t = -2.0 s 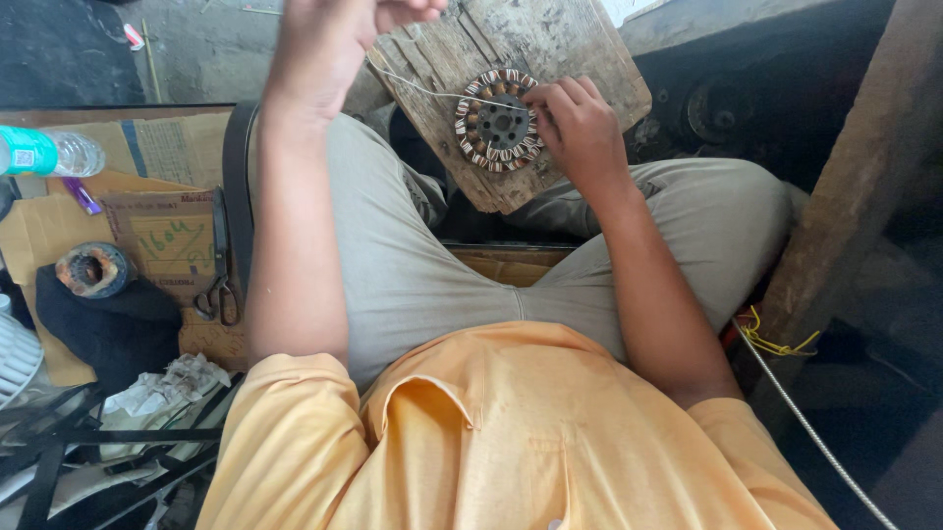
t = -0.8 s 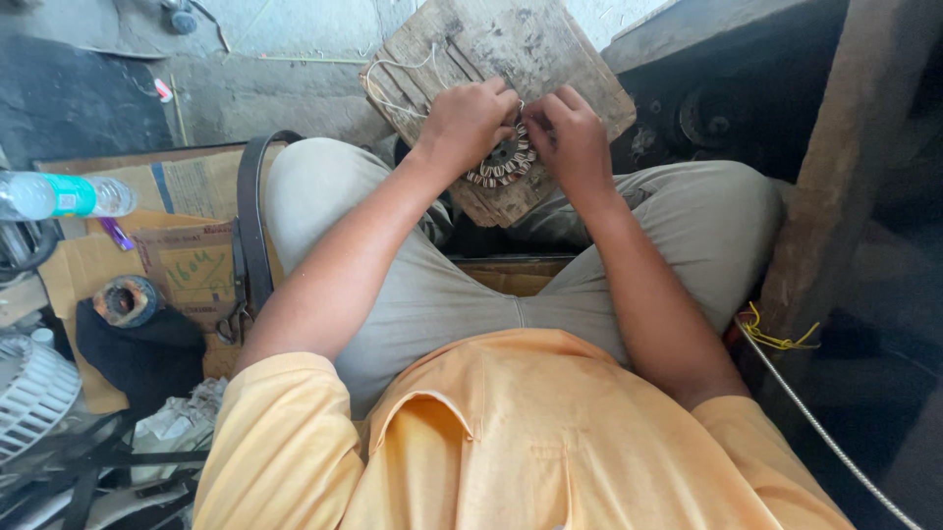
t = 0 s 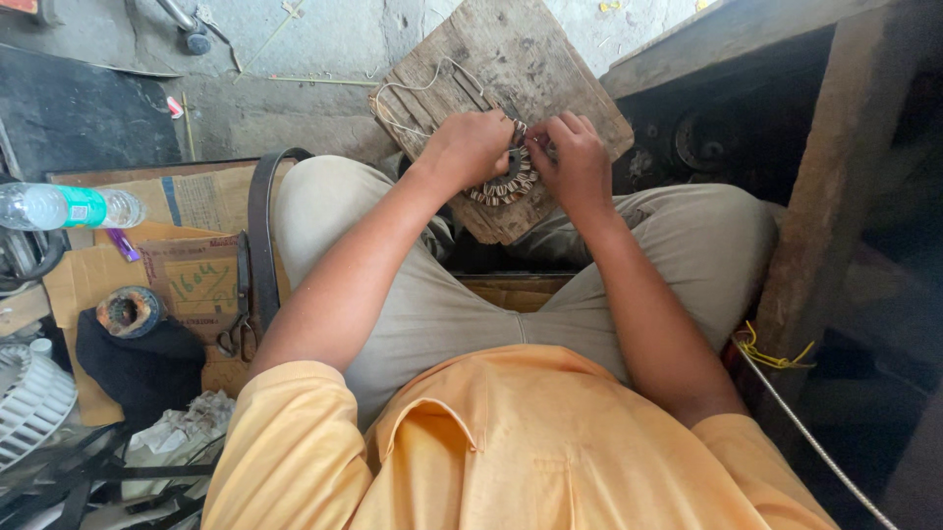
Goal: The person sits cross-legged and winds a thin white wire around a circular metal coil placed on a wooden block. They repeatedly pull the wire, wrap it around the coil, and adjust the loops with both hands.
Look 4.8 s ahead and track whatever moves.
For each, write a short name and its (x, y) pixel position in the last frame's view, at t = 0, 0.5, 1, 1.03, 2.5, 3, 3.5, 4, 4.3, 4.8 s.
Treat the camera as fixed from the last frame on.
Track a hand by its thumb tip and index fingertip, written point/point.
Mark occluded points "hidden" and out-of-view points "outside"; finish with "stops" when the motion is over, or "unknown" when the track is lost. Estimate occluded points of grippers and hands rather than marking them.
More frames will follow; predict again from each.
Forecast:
thin white wire: (427, 82) (424, 81) (479, 105) (478, 104) (603, 162) (554, 174) stops
circular metal coil: (500, 162) (500, 160) (492, 173) (493, 175) (517, 171) (506, 179) stops
left hand: (501, 150)/(499, 139) (500, 160)/(494, 148) (481, 66)/(469, 56) (480, 63)/(467, 52) (526, 122)/(519, 121) (538, 140)/(528, 138) (517, 160)/(511, 147) (517, 176)/(511, 167) (524, 172)/(520, 164) (539, 153)/(538, 147)
right hand: (532, 142)/(534, 134) (515, 161)/(518, 111) (486, 227)/(518, 116) (484, 225)/(519, 115) (679, 122)/(704, 98) (554, 139)/(553, 130) (580, 156)/(596, 159) (572, 170)/(582, 168) (564, 183)/(575, 176) (567, 161)/(582, 160)

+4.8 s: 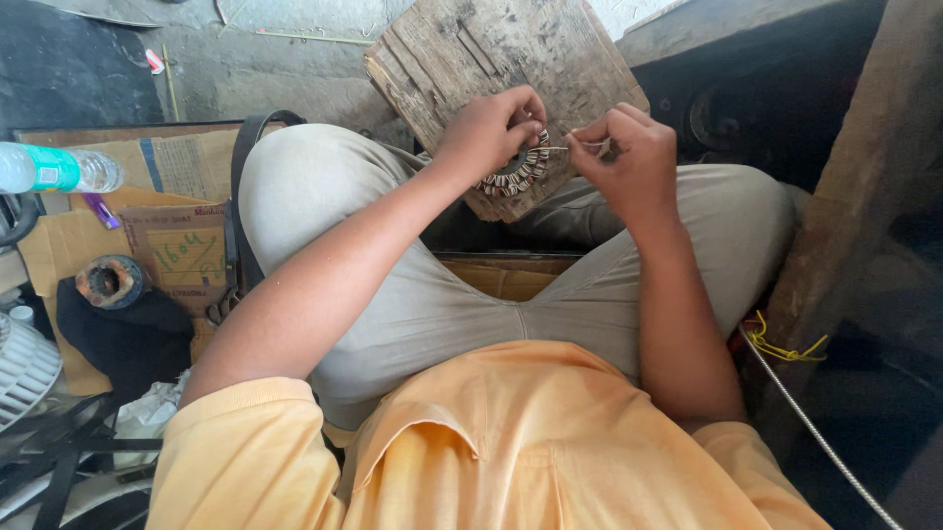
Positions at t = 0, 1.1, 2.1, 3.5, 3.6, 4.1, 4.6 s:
left hand: (540, 125)/(540, 119) (545, 121)/(544, 122) (513, 142)/(510, 134) (509, 146)/(513, 140) (512, 141)/(517, 140) (518, 138)/(529, 141) (513, 143)/(501, 118)
right hand: (569, 136)/(586, 136) (573, 131)/(577, 118) (549, 146)/(565, 155) (554, 144)/(566, 141) (552, 140)/(568, 150) (543, 154)/(551, 151) (542, 141)/(547, 132)

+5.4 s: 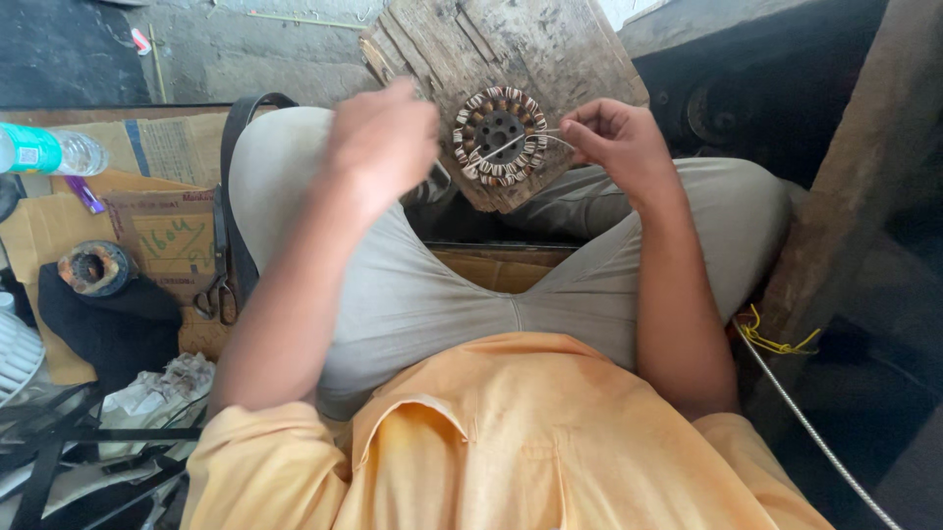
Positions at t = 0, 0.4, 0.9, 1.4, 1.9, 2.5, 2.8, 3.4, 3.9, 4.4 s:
thin white wire: (519, 140) (390, 205) (428, 106) (605, 130) (564, 132) (567, 130) (568, 130) (572, 132) (550, 133) (555, 133)
left hand: (418, 136)/(419, 140) (163, 291)/(171, 301) (194, 133)/(200, 155) (520, 51)/(529, 46) (550, 68)/(543, 50) (558, 74)/(568, 72) (556, 90)/(559, 89) (551, 86)/(550, 84) (515, 107)/(509, 99) (506, 116)/(504, 115)
right hand: (564, 126)/(563, 125) (538, 136)/(545, 122) (544, 157)/(535, 151) (673, 81)/(678, 85) (574, 87)/(582, 83) (562, 93)/(571, 78) (568, 94)/(580, 87) (581, 98)/(590, 91) (564, 134)/(572, 134) (557, 157)/(557, 148)

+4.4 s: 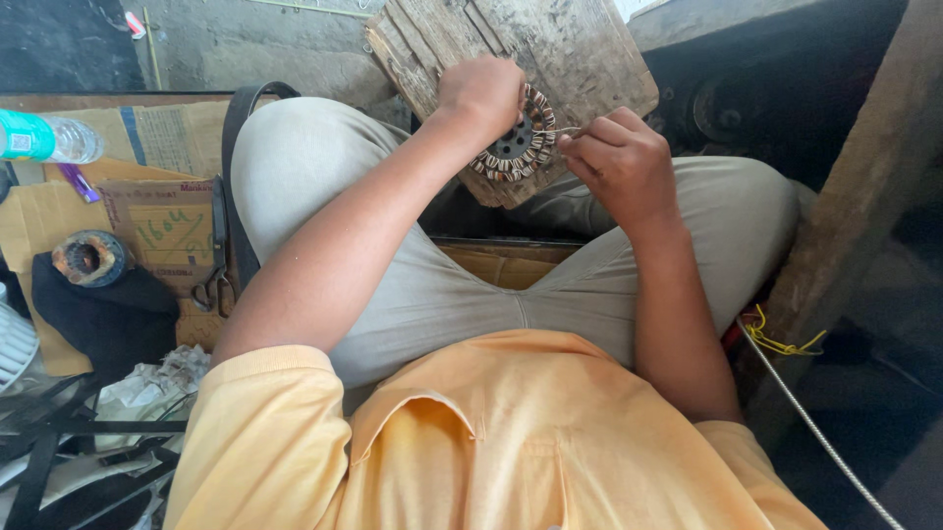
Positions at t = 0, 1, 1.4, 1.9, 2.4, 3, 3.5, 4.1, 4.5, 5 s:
thin white wire: (563, 131) (567, 136) (561, 128) (528, 118) (508, 116) (557, 118) (503, 137) (510, 141) (516, 122) (511, 139)
left hand: (513, 113)/(511, 112) (512, 119)/(512, 118) (519, 125)/(508, 109) (433, 29)/(442, 22) unknown
right hand: (565, 155)/(566, 146) (558, 134)/(575, 136) (553, 126)/(565, 123) (587, 101)/(571, 105) (576, 110)/(564, 100) (565, 126)/(567, 110) (547, 133)/(552, 122) (520, 156)/(521, 139) (545, 135)/(548, 123) (540, 139)/(543, 127)

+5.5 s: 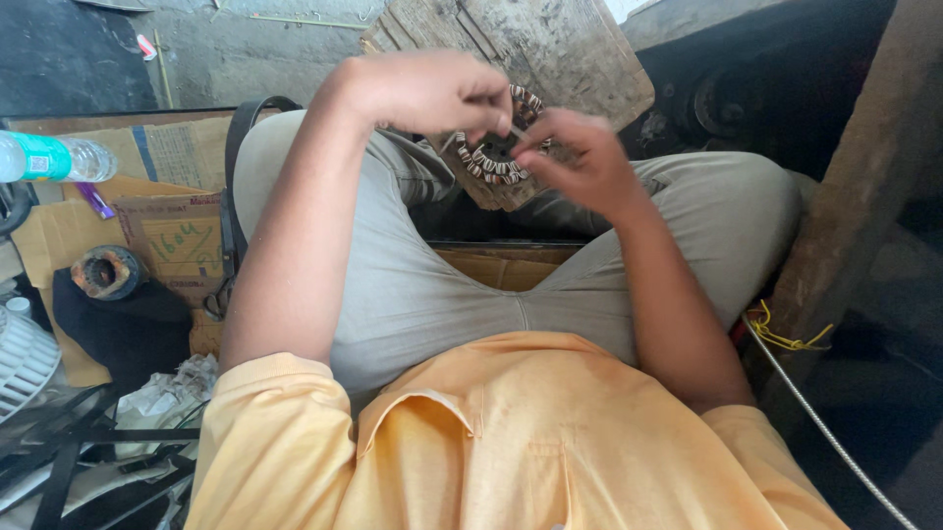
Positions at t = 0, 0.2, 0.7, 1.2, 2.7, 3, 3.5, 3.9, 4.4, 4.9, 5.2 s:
thin white wire: (516, 132) (577, 59) (599, 110) (558, 114) (561, 117) (558, 126) (550, 130) (562, 135) (559, 122) stops
left hand: (497, 128)/(500, 131) (519, 65)/(511, 67) (544, 71)/(536, 65) (559, 77)/(543, 73) (516, 125)/(525, 121) (515, 121)/(533, 125) (515, 105)/(525, 113) (506, 108)/(511, 111) (507, 119)/(511, 111) (514, 117)/(517, 118) (507, 117)/(510, 116)
right hand: (522, 160)/(528, 148) (633, 81)/(632, 93) (661, 90)/(685, 78) (571, 81)/(574, 72) (576, 116)/(584, 112) (573, 136)/(579, 127) (561, 151)/(567, 142) (549, 137)/(557, 127) (544, 124)/(556, 122) (544, 121)/(556, 115) (544, 121)/(557, 113)

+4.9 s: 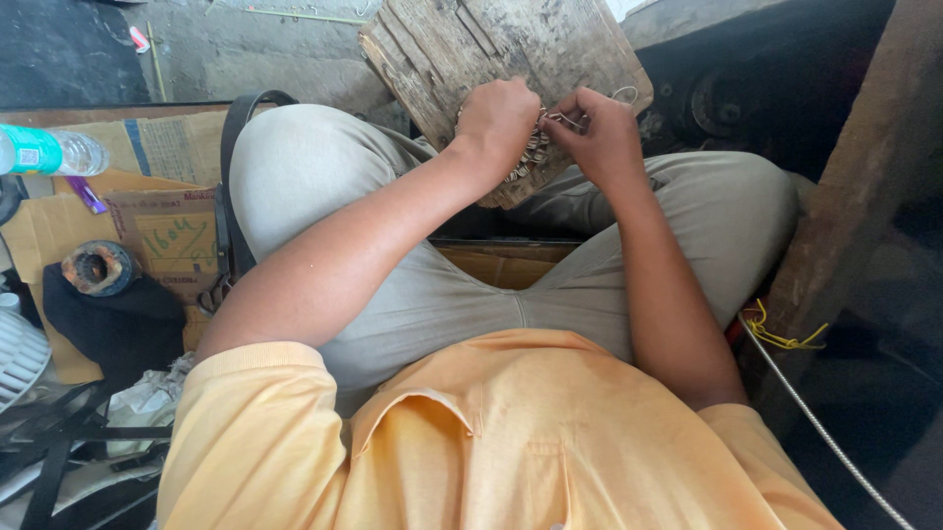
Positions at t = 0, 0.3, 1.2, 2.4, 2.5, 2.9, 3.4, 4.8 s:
thin white wire: (560, 118) (560, 116) (560, 117) (516, 117) (467, 83) (475, 77) (430, 48) (522, 108)
left hand: (515, 116)/(518, 118) (508, 117)/(511, 115) (514, 109)/(513, 111) (394, 54)/(364, 41) outside outside (516, 109)/(521, 108) (527, 91)/(521, 88)
right hand: (545, 121)/(558, 115) (545, 121)/(558, 113) (540, 122)/(559, 114) (568, 116)/(573, 89) (573, 105)/(575, 86) (546, 129)/(546, 116) (547, 134)/(547, 125) (528, 134)/(529, 120)

